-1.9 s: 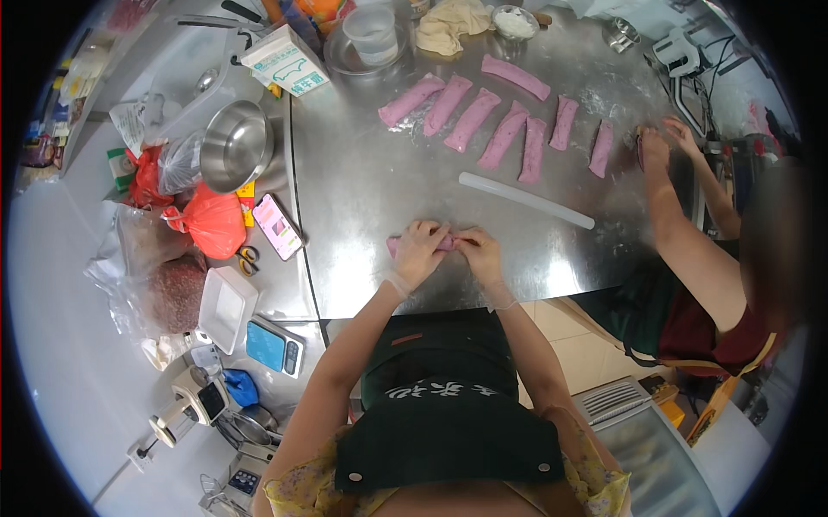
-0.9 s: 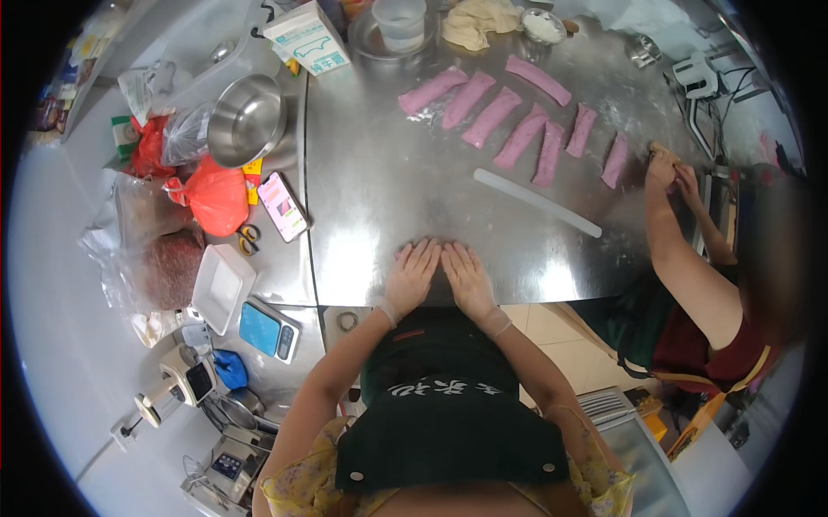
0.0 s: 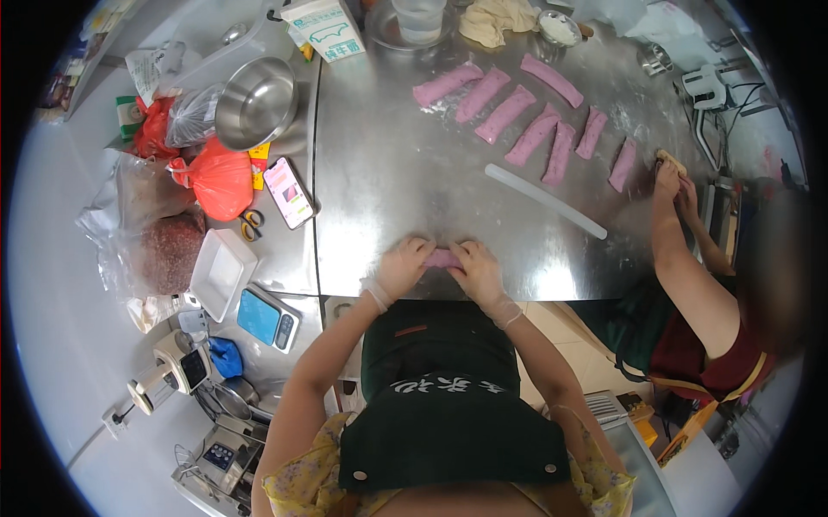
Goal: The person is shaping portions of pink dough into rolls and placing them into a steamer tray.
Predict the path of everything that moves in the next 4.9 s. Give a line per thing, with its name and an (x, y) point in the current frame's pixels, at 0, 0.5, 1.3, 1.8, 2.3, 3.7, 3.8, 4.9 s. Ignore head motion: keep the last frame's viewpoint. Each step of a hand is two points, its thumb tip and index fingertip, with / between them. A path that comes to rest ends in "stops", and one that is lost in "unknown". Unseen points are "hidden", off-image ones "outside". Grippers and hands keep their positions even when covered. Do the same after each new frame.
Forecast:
pink dough piece: (441, 258) (438, 228) (432, 239) (432, 241) (430, 242) (439, 239) stops
translucent white rolling pin: (546, 200) (546, 200) (546, 200) (540, 223) (504, 266) (531, 255) (542, 259) (529, 228)
left hand: (423, 270)/(433, 241) (433, 259)/(421, 226) (465, 251)/(468, 226) (483, 275)/(466, 225) (476, 263)/(463, 214) (529, 261)/(542, 238) (514, 259)/(527, 239) (511, 253)/(501, 213)
right hand: (452, 273)/(453, 244) (471, 229)/(477, 220) (549, 215)/(559, 201) (539, 238)/(551, 222) (499, 283)/(512, 262) (533, 276)/(538, 254) (539, 264)/(537, 242) (508, 215)/(509, 190)

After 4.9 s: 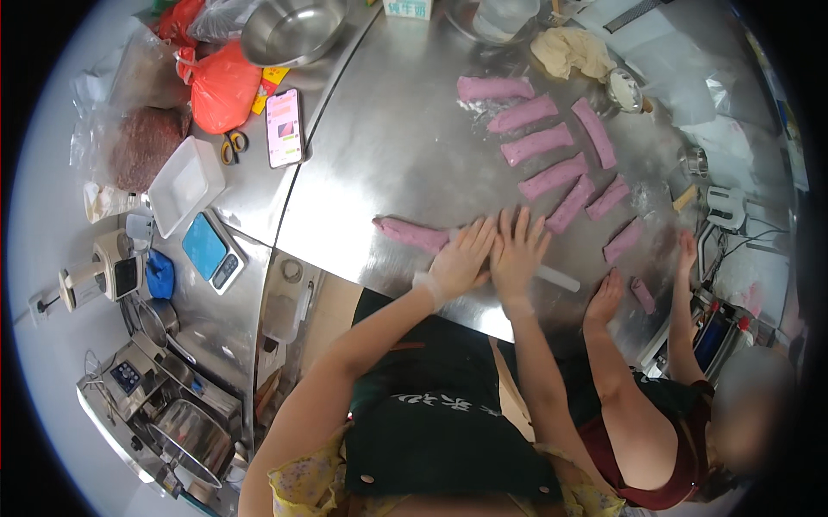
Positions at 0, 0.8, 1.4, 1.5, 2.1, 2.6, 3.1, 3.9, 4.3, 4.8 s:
pink dough piece: (418, 235) (418, 235) (418, 235) (418, 235) (418, 235) (419, 233) (430, 249) (464, 240) (444, 237) (436, 226)
translucent white rolling pin: (515, 262) (512, 267) (504, 284) (506, 276) (518, 259) (511, 280) (545, 236) stops
left hand: (484, 277)/(490, 235) (475, 298)/(485, 251) (461, 322)/(472, 277) (467, 315)/(477, 269) (488, 274)/(494, 222) (415, 272)/(428, 239) (433, 262)/(438, 234) (450, 218)/(460, 222) (433, 219)/(438, 223) (428, 211)/(425, 214)
right hand: (496, 240)/(507, 216) (488, 259)/(495, 235) (474, 285)/(487, 261) (480, 273)/(493, 249) (495, 240)/(509, 214) (502, 278)/(508, 258) (424, 258)/(442, 235) (497, 256)/(493, 231) (471, 237)/(468, 229) (443, 235)/(449, 217)

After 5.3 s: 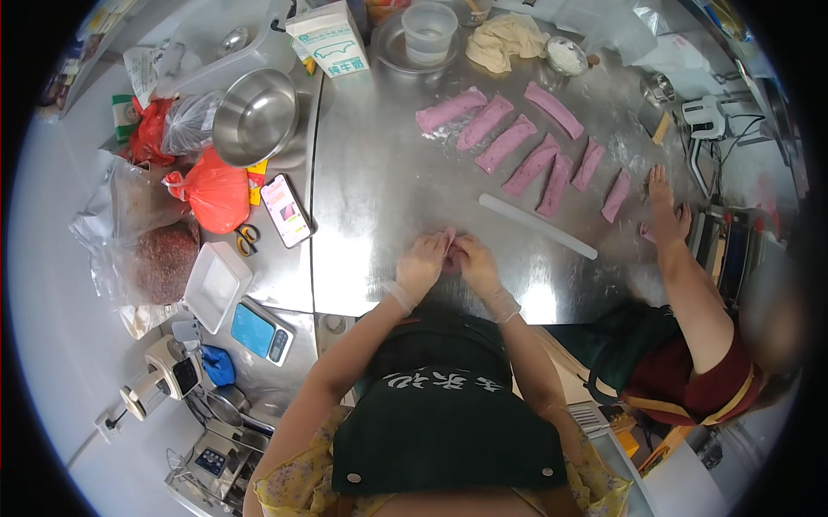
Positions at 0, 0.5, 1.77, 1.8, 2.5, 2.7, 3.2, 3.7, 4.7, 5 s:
pink dough piece: (450, 253) (454, 256) (460, 244) (460, 244) (456, 256) (456, 255) (455, 260) (457, 252) (449, 274) (456, 264)
left hand: (444, 254)/(450, 231) (445, 249)/(453, 243) (454, 250)/(452, 236) (454, 249)/(452, 235) (455, 263)/(452, 247) (453, 261)/(448, 250) (450, 265)/(451, 268) (453, 255)/(453, 250) (420, 240)/(467, 236) (425, 234)/(463, 231)
right hand: (458, 254)/(453, 240) (461, 250)/(459, 240) (463, 255)/(469, 234) (464, 254)/(469, 233) (459, 268)/(462, 238) (456, 266)/(464, 239) (448, 281)/(464, 242) (450, 276)/(464, 239) (460, 277)/(462, 250) (453, 292)/(456, 282)

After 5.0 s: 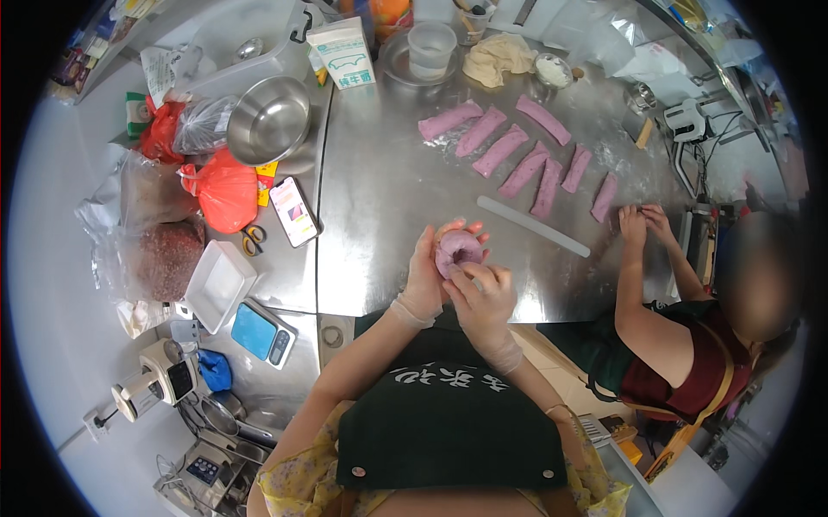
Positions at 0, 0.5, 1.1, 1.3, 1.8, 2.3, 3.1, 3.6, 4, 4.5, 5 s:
pink dough piece: (458, 255) (458, 248) (455, 254) (455, 257) (471, 259) (470, 256) (466, 255) (454, 258) (462, 261) (475, 258) (465, 252)
left hand: (428, 227)/(463, 223) (424, 232)/(466, 228) (418, 234)/(468, 224) (416, 228)/(461, 221) (438, 239)/(465, 232) (459, 266)/(463, 232) (458, 265)/(455, 233) (420, 231)/(455, 225) (457, 253)/(467, 228) (477, 275)/(479, 241) (461, 250)/(470, 231)
right hand: (456, 281)/(458, 269) (453, 264)/(469, 257) (462, 265)/(473, 263) (457, 278)/(470, 260) (465, 268)/(479, 251) (467, 263)/(472, 244) (466, 266)/(472, 238) (474, 282)/(471, 257) (475, 266)/(476, 246) (478, 271)/(484, 244) (479, 271)/(483, 256)

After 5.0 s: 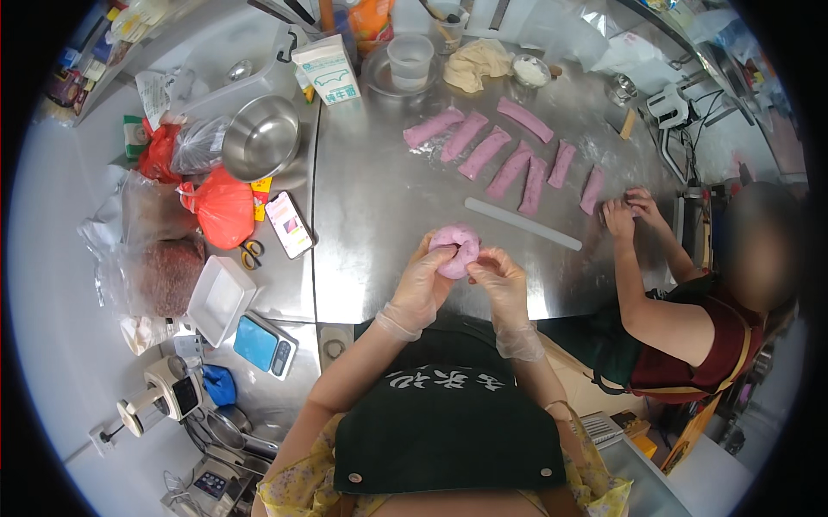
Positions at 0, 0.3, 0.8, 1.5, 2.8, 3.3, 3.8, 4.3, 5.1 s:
pink dough piece: (454, 251) (455, 250) (471, 257) (521, 286) (558, 427) (568, 484) (606, 471) (656, 435) (665, 399)
left hand: (450, 249)/(458, 230) (453, 251)/(456, 229) (467, 267)/(461, 241) (515, 298)/(530, 266) (573, 409)/(586, 415) (586, 468)/(583, 476) (619, 457)/(611, 468) (663, 419)/(658, 431) (664, 400)/(668, 386)
right hand: (469, 268)/(472, 254) (468, 266)/(473, 251) (476, 267)/(482, 247) (528, 300)/(529, 280) (532, 433)/(568, 430) (553, 487)/(587, 484) (594, 479)/(619, 471) (648, 446)/(666, 434) (666, 399)/(668, 392)

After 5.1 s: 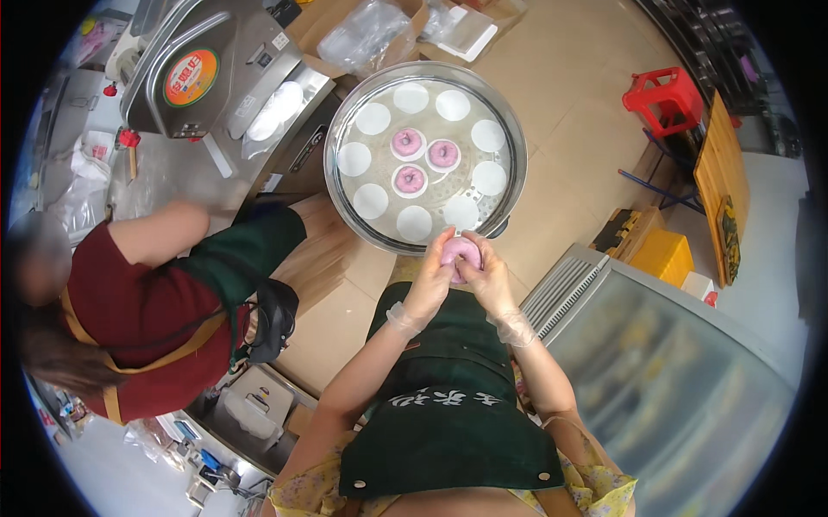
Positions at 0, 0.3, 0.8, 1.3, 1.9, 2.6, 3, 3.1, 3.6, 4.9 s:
pink dough piece: (461, 260) (448, 193) (476, 146) (510, 92) (505, 80) (510, 75) (504, 84) (504, 84) (502, 89) (385, 287)
left hand: (455, 265)/(453, 229) (441, 241)/(432, 215) (457, 204)/(462, 183) (483, 141)/(485, 126) (464, 142)/(468, 128) (471, 141)/(474, 127) (477, 142)/(475, 134) (478, 141)/(476, 133) (476, 141)/(473, 128) (332, 403)/(327, 396)
right hand: (462, 259)/(466, 238) (463, 241)/(464, 223) (468, 205)/(476, 198) (493, 148)/(499, 145) (483, 153)/(492, 124) (490, 157)/(500, 141) (485, 157)/(486, 146) (484, 154)/(486, 143) (486, 168)/(493, 150) (319, 390)/(316, 380)

